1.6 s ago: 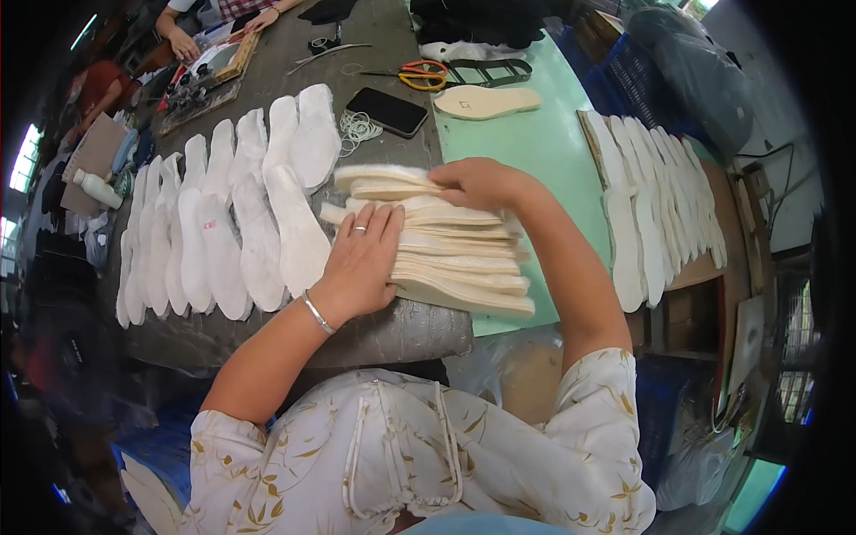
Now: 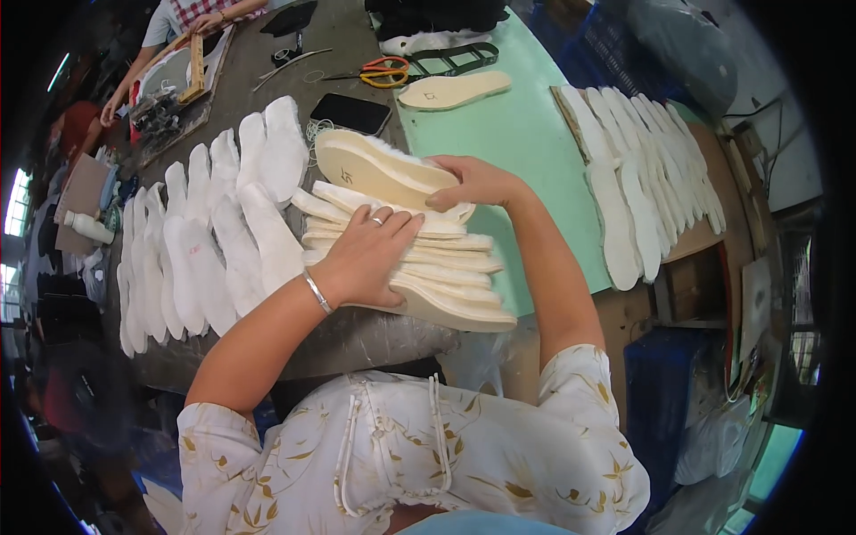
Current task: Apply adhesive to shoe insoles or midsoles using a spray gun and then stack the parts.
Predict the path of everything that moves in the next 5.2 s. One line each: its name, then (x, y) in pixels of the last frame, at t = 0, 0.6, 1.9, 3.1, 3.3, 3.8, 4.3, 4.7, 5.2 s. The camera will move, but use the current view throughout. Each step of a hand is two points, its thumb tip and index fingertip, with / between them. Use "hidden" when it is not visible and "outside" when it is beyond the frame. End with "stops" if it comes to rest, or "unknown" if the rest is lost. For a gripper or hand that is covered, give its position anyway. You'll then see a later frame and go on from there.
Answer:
stack of cream fleece-lined insoles: (415, 261) (410, 251) (380, 235) (405, 240) (406, 234) (407, 237) (431, 153) (375, 206) (364, 199)
cream insole pair marked 57: (388, 171) (410, 161) hidden hidden hidden hidden hidden hidden hidden
pale rubber band: hidden hidden (337, 134) (398, 115) (463, 135) (447, 122) (497, 202) (475, 191) (439, 176)
left hand: (396, 295)/(418, 218) (399, 295)/(418, 214) (412, 289)/(420, 212) (406, 280)/(412, 218) (404, 273)/(413, 203) (410, 281)/(407, 220) (421, 200)/(444, 164) (348, 208)/(383, 184) (317, 178)/(369, 156)
right hand: (440, 195)/(423, 173) (460, 152)/(449, 155) (345, 134)/(346, 134) (407, 107)/(412, 111) (460, 129)/(467, 136) (443, 115)/(444, 118) (501, 199)/(502, 193) (444, 192)/(443, 186) (439, 158)/(431, 163)

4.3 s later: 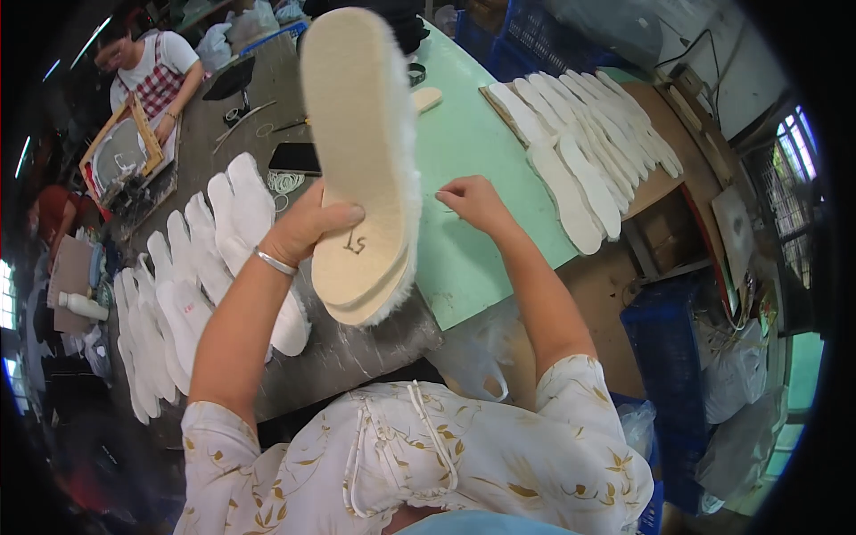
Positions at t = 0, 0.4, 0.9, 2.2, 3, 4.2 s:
stack of cream fleece-lined insoles: (364, 174) (334, 232) (323, 229) (449, 206) (428, 180) (336, 247)
pale rubber band: (443, 203) (419, 199) (382, 193) (530, 170) (402, 190) (289, 196)
translucent plastic bag: (479, 350) (479, 350) (479, 350) (479, 350) (479, 350) (475, 326)
left hand: (361, 213)/(380, 181) (310, 239)/(337, 213) (279, 220)/(320, 192) (431, 232)/(425, 176) (422, 197)/(390, 167) (269, 263)/(310, 230)
right hand: (445, 199)/(446, 194) (390, 206)/(390, 202) (378, 178)/(372, 183) (555, 192)/(534, 174) (437, 247)/(441, 243) (423, 351)/(421, 352)

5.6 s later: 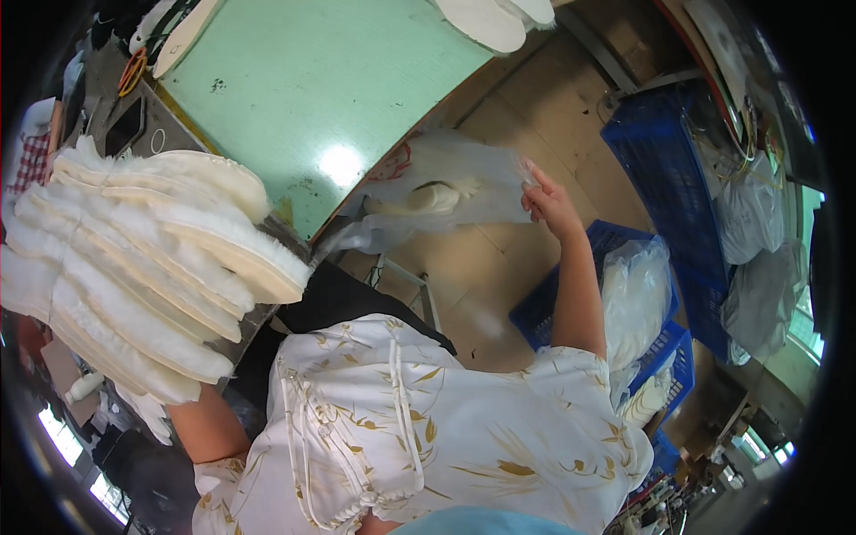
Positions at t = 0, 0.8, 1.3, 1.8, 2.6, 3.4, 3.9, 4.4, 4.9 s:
stack of cream fleece-lined insoles: (147, 261) (434, 143) (527, 234) (472, 243) (457, 200) hidden hidden hidden hidden
pale rubber band: (64, 254) (438, 175) (548, 219) hidden hidden hidden hidden hidden hidden
translucent plastic bag: (435, 190) (454, 180) (473, 170) (412, 197) (458, 197) (434, 188) (441, 164) (395, 217) (395, 217)
left hand: (146, 223)/(168, 181) (428, 179)/(386, 109) (481, 199)/(480, 181) (383, 271)/(379, 266) (373, 263)/(371, 263) (364, 244)/(365, 238) (379, 249)/(389, 232) (210, 395)/(191, 389) (275, 468)/(265, 469)
right hand: (526, 188)/(524, 162) (559, 296)/(548, 127) (572, 264)/(541, 219) (521, 254)/(495, 236) (474, 218)/(470, 223) (491, 113)/(486, 117) (521, 125)/(516, 113) (387, 136)/(386, 126) (213, 265)/(220, 250)

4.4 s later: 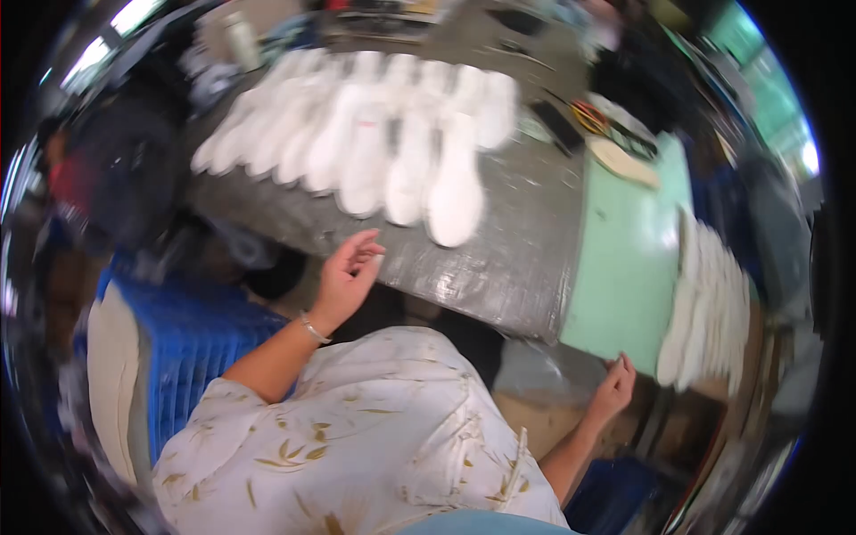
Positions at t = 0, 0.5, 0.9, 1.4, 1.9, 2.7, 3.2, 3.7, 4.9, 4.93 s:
white insole: (456, 181) (456, 181) (472, 183) (466, 148) (497, 127) (523, 257) (483, 280) (486, 273) (490, 263) (493, 262)
left hand: (376, 262)/(377, 236) (263, 332)/(258, 319) (394, 255)/(398, 238) (420, 234)/(426, 210) (411, 231)/(410, 207) (461, 211)/(459, 195) (405, 252)/(409, 248) (396, 250)/(399, 243) (402, 265)/(412, 244) (403, 266)/(413, 246)
right hand: (620, 367)/(619, 360) (508, 260)/(513, 260) (482, 247)/(479, 258) (495, 158)/(501, 167) (549, 132)/(542, 139) (582, 305)/(581, 312) (577, 306)/(579, 314) (561, 302)/(560, 310) (588, 305)/(587, 299) (588, 307)/(586, 301)

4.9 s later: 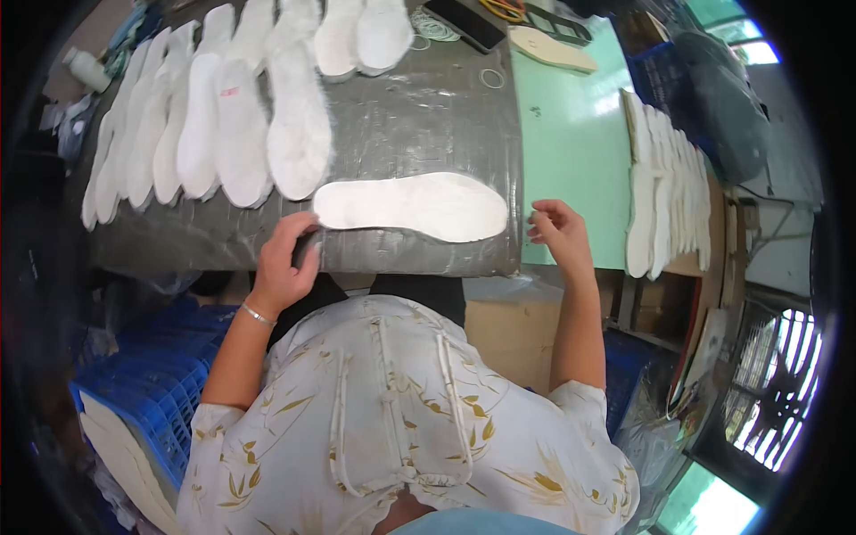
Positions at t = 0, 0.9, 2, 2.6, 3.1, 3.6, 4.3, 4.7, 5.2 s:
left hand: (313, 248)/(315, 222) (313, 257)/(315, 232) (240, 230)/(236, 199) (318, 242)/(340, 228) (390, 314)/(395, 307) (578, 332)/(566, 338) (684, 313)/(679, 313) (709, 314)/(705, 313) (705, 297)/(700, 294)
right hand: (536, 214)/(531, 206) (517, 205)/(512, 212) (534, 218)/(540, 201) (519, 236)/(534, 217) (489, 233)/(521, 214) (501, 452)/(496, 453) (663, 395)/(660, 395) (704, 379)/(701, 382) (717, 352)/(715, 359)

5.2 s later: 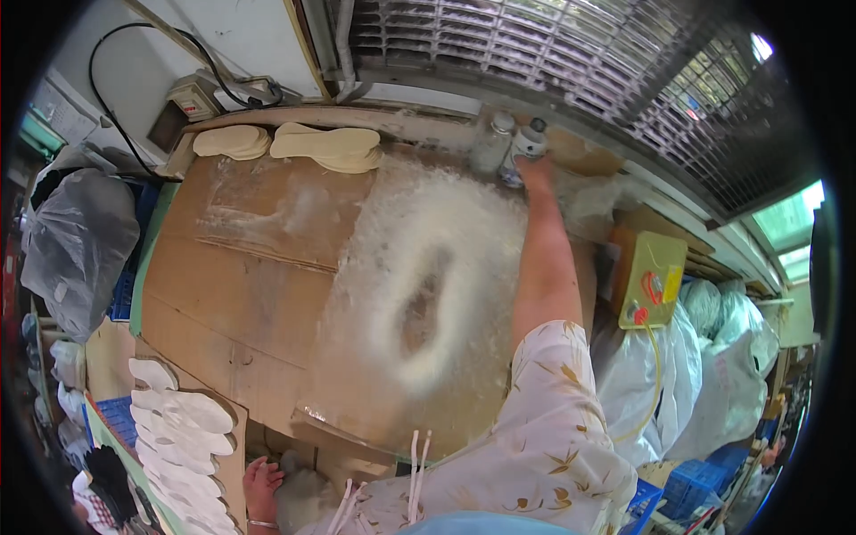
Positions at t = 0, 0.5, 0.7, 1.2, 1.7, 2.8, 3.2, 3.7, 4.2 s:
white bottle with black cap: (524, 150) (511, 160) (417, 282) (350, 460) (398, 409) (522, 164) (522, 164) hidden hidden
left hand: (262, 466)/(266, 461) (270, 390)/(280, 374) (339, 343)/(349, 321) (364, 414)/(376, 396) (348, 398)/(364, 382) (310, 391)/(319, 381) (248, 473)/(250, 446) outside outside
right hand: (512, 157)/(534, 151) (515, 174)/(540, 138) (449, 279)/(409, 247) (384, 424)/(349, 408) (436, 401)/(409, 366) (453, 222)/(452, 199) (264, 477)/(235, 455) outside outside

